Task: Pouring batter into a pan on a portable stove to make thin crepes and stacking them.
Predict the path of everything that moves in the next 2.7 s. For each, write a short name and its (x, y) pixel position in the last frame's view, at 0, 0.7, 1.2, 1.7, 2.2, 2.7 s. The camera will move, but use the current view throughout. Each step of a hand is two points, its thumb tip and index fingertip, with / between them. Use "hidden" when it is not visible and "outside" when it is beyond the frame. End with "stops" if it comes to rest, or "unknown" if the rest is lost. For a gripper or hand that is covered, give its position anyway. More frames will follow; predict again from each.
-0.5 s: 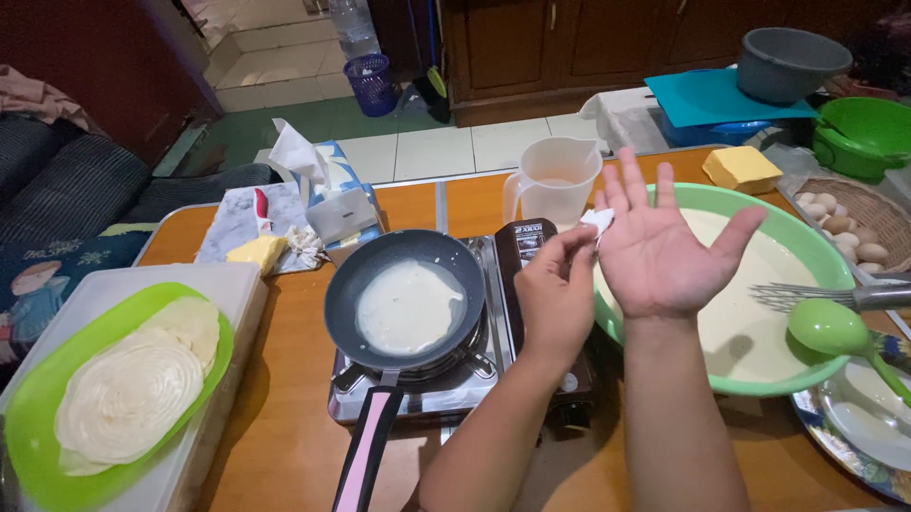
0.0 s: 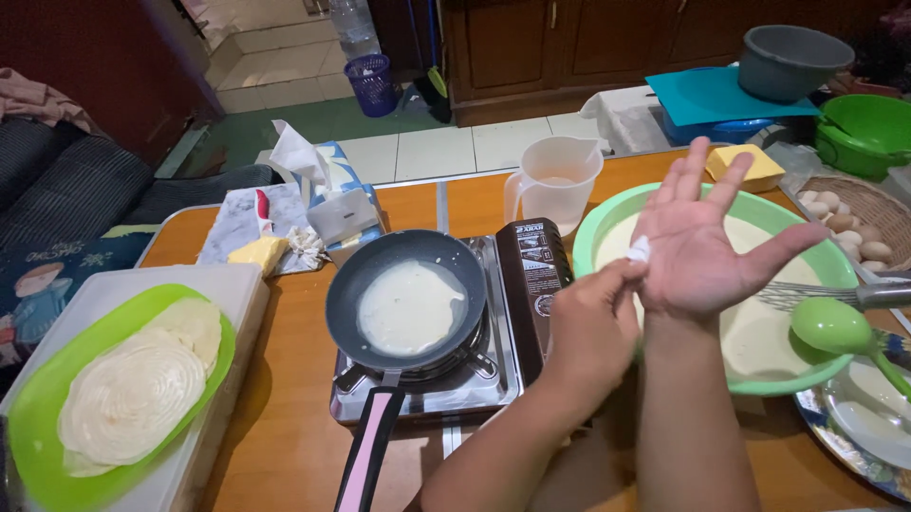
crumpled white tissue: (639, 250) (650, 254) (577, 217) (576, 253) (585, 226) (602, 218)
left hand: (625, 283)/(636, 264) (623, 291)/(640, 264) (575, 259)/(580, 224) (560, 286)/(579, 263) (571, 247)/(575, 229) (528, 232)/(556, 204)
right hand: (812, 243)/(737, 141) (739, 219)/(599, 160) (559, 252)/(562, 185) (575, 257)/(567, 191) (631, 209)/(612, 193) (606, 223)/(618, 189)

